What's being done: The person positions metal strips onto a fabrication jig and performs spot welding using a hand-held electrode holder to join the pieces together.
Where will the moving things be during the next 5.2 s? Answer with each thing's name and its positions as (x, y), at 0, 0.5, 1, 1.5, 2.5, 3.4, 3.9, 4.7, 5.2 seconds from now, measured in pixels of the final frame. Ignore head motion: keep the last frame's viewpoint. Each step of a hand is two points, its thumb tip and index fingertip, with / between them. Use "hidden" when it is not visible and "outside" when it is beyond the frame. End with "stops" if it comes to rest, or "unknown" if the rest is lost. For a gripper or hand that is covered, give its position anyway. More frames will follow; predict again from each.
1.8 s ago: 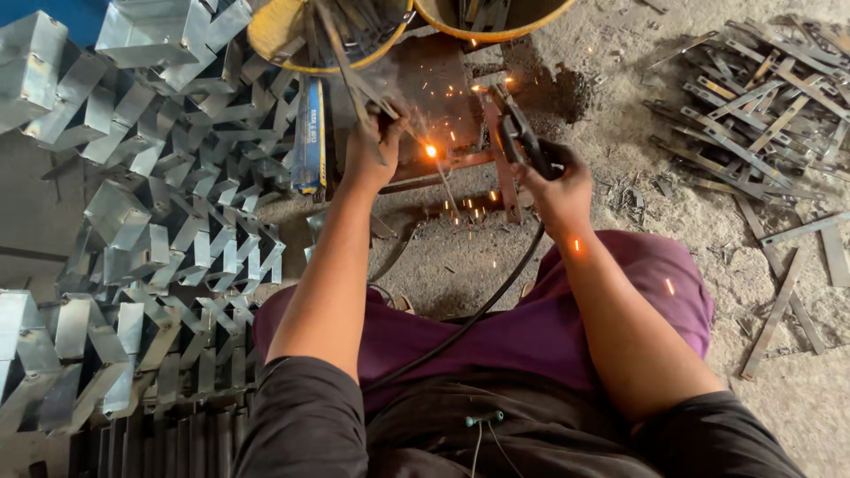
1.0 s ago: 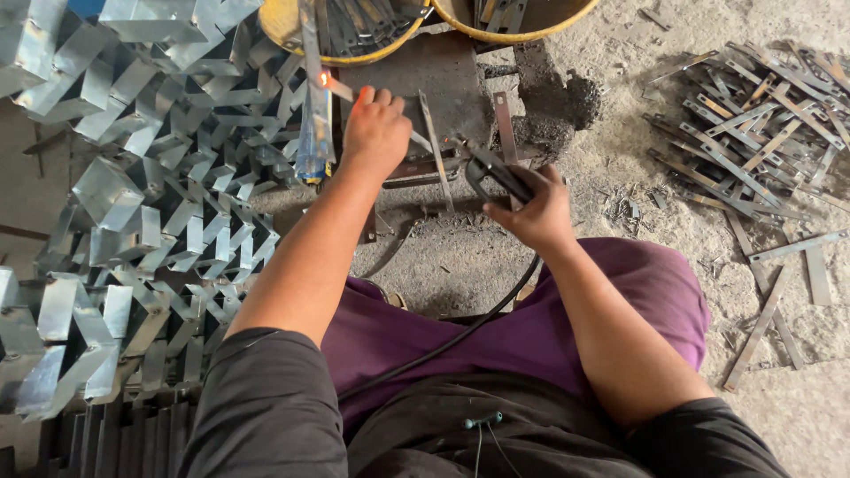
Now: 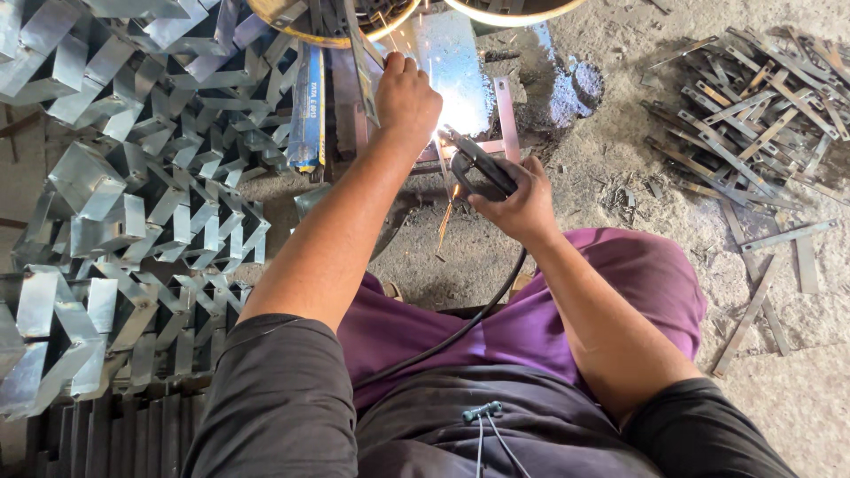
black electrode holder: (482, 163) (484, 164) (488, 166) (486, 164) (737, 150) (846, 269) (624, 223) (585, 175) (590, 172)
welded H-shaped metal frame: (401, 90) (408, 89) (410, 90) (413, 89) (425, 152) outside hidden hidden hidden
welding electrode rod: hidden hidden hidden hidden hidden hidden hidden (367, 170) (363, 196)
left hand: (418, 105)/(415, 100) (423, 101)/(422, 99) (425, 100)/(425, 97) (424, 98)/(424, 93) (414, 157)/(422, 141) (570, 133)/(574, 115) (368, 163)/(363, 155) (360, 177)/(360, 177) (370, 224)/(362, 235)
right hand: (473, 202)/(495, 165) (474, 203)/(494, 163) (475, 202)/(497, 164) (475, 201)/(499, 162) (793, 172)/(717, 152) (829, 281)/(811, 254) (605, 231)/(638, 195) (571, 192)/(598, 161) (574, 194)/(598, 163)

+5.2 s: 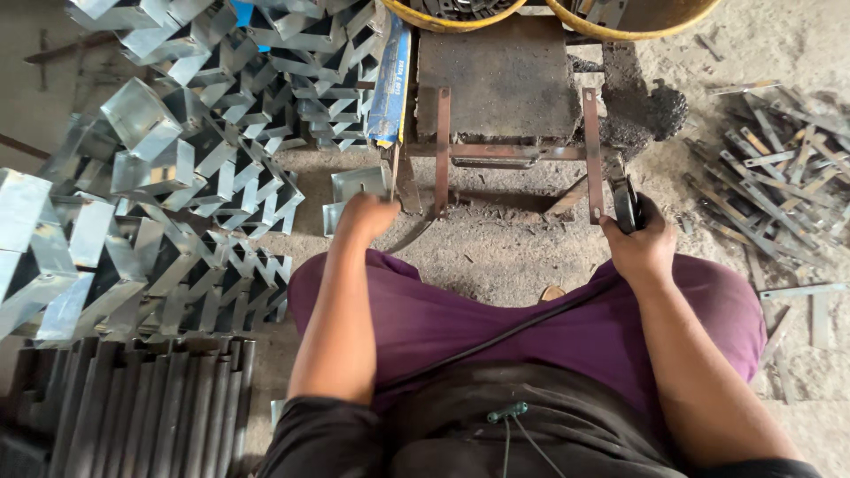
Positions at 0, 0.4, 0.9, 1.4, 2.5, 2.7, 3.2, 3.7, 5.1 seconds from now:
black electrode holder: (623, 202) (640, 201) (617, 236) (622, 231) (676, 262) (699, 275) (780, 335) hidden hidden
welding electrode rod: (394, 175) (360, 236) (510, 241) (518, 277) (597, 154) (610, 165) hidden hidden hidden
left hand: (396, 203)/(381, 213) (288, 263)/(279, 266) (465, 238)/(464, 232) (504, 245)/(507, 238) (474, 142)/(468, 139) (520, 144)/(518, 131) (542, 192)/(537, 193) (549, 205)/(546, 187) (556, 214)/(559, 191)
right hand: (605, 218)/(630, 197) (589, 216)/(611, 192) (551, 242)/(565, 205) (556, 243)/(566, 206) (612, 260)/(582, 250) (651, 261)/(623, 253) (806, 285)/(777, 291) (666, 104)/(704, 94) outside

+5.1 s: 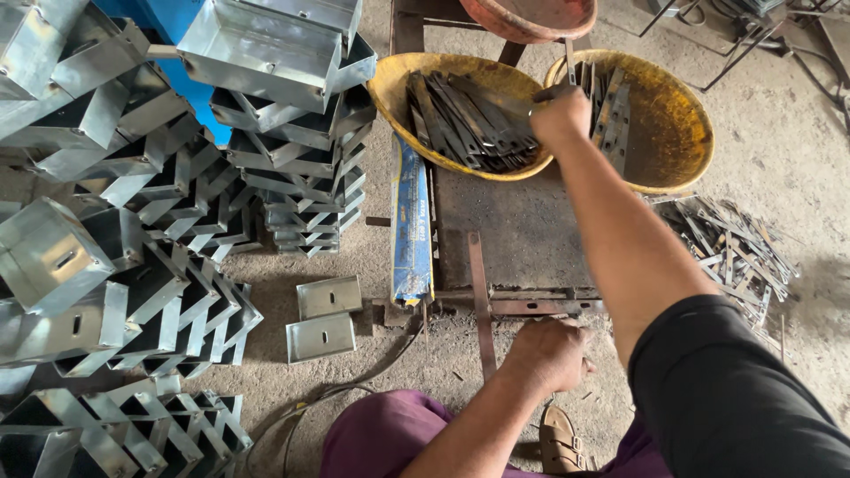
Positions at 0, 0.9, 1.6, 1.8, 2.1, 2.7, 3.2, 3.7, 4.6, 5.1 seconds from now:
grey metal strip: hidden hidden hidden hidden hidden (538, 221) (541, 289) (470, 268) (462, 274) (463, 277)
rust-stained metal strip: hidden hidden hidden hidden (496, 108) (552, 223) (559, 311) (593, 330) (603, 326) (614, 327)
left hand: (589, 369)/(582, 339) (595, 371)/(582, 346) (596, 373)/(582, 348) (594, 372)/(581, 346) (594, 359)/(582, 335) (553, 282)/(557, 279) (542, 323)/(536, 316) (476, 308)/(458, 287) (467, 310)/(448, 280) (472, 304)/(438, 271)
right hand: (533, 117)/(535, 107) (514, 137)/(520, 124) (501, 147)/(521, 130) (506, 145)/(519, 131) (520, 150)/(529, 134) (587, 314)/(592, 293) (571, 363)/(559, 338) (598, 369)/(585, 343) (603, 365)/(598, 347) (615, 359)/(608, 341)

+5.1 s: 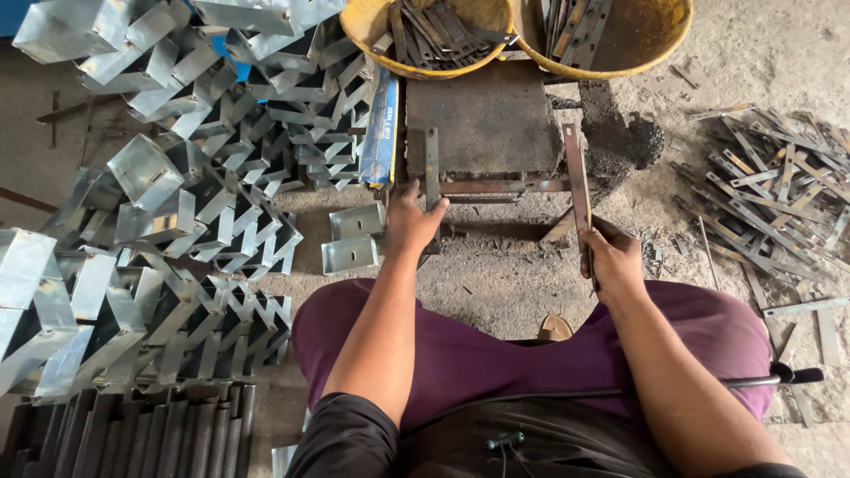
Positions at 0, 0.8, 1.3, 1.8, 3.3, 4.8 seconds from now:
grey metal strip: (433, 179) (427, 180) (427, 183) (426, 183) (417, 188) (417, 188)
rust-stained metal strip: (584, 202) (584, 205) (588, 210) (612, 193) (556, 181) (568, 185)
left hand: (446, 202)/(414, 179) (436, 211)/(420, 185) (437, 214)/(418, 188) (437, 214)/(421, 189) (415, 183)/(396, 172) (415, 179)/(399, 167)
right hand: (584, 232)/(584, 218) (579, 232)/(584, 220) (582, 234)/(591, 222) (606, 209)/(608, 200) (558, 209)/(572, 192) (571, 249)/(587, 248)

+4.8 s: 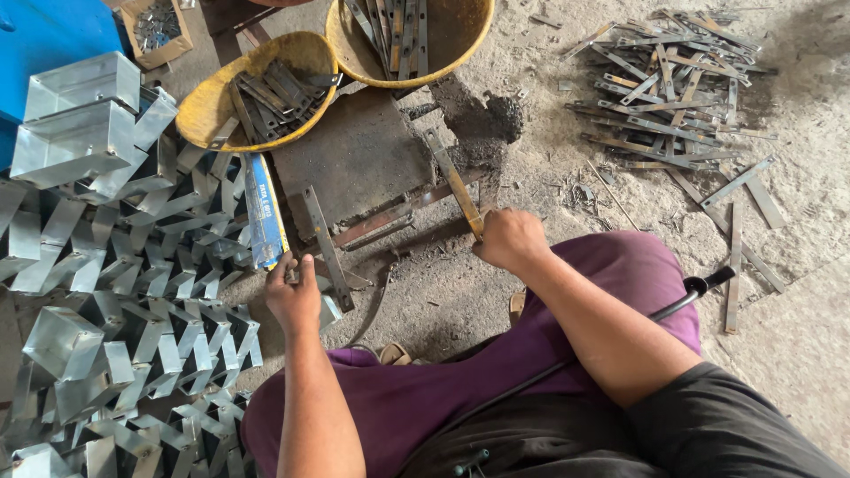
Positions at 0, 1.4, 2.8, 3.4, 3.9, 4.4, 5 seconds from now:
rust-stained metal strip: (456, 186) (472, 207) (450, 206) stops
slotted dark metal strip: hidden hidden (415, 311) (408, 349) (404, 303) (383, 239) (384, 239)
left hand: (308, 258)/(291, 253) (432, 78)/(417, 70) (406, 322)/(395, 309) (406, 358)/(392, 358) (397, 313)/(402, 299) (388, 247)/(386, 228) (389, 246)/(392, 227)
right hand: (477, 251)/(495, 241) (469, 203)/(477, 186) (427, 323)/(436, 294) (422, 359)/(426, 337) (439, 279)/(439, 266) (493, 183)/(494, 177) (497, 183)/(497, 177)

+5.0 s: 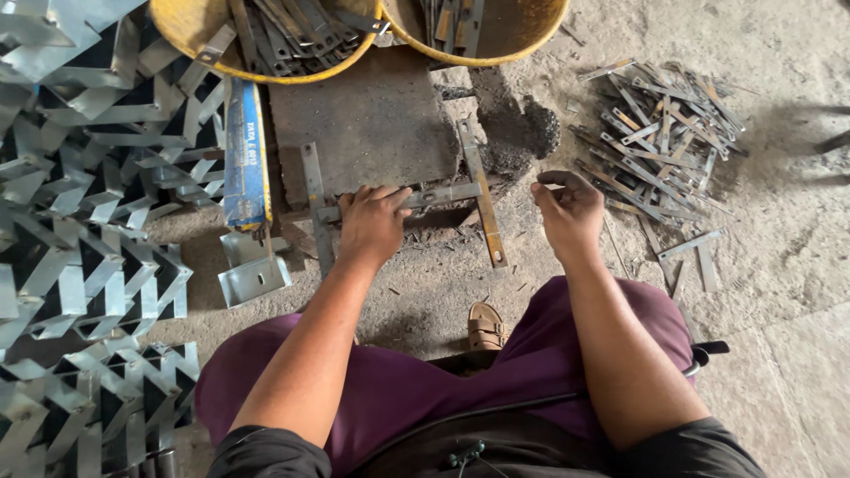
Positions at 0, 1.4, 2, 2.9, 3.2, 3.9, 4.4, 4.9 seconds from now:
grey metal strip: (319, 210) (332, 229) (338, 228) (331, 228) stops
slotted dark metal strip: (398, 202) (401, 212) (407, 209) stops
left hand: (400, 210)/(407, 192) (335, 194)/(313, 175) (336, 191)/(316, 193) (334, 191)/(312, 191) (333, 191)/(312, 192) (354, 189)/(332, 174) (427, 251)/(422, 210) (358, 234)/(354, 178)
right hand: (537, 186)/(538, 181) (459, 214)/(461, 189) (499, 210)/(503, 185) (503, 212)/(508, 188) (502, 212)/(508, 189) (511, 198)/(519, 182) (517, 194)/(523, 179) (482, 206)/(478, 170)

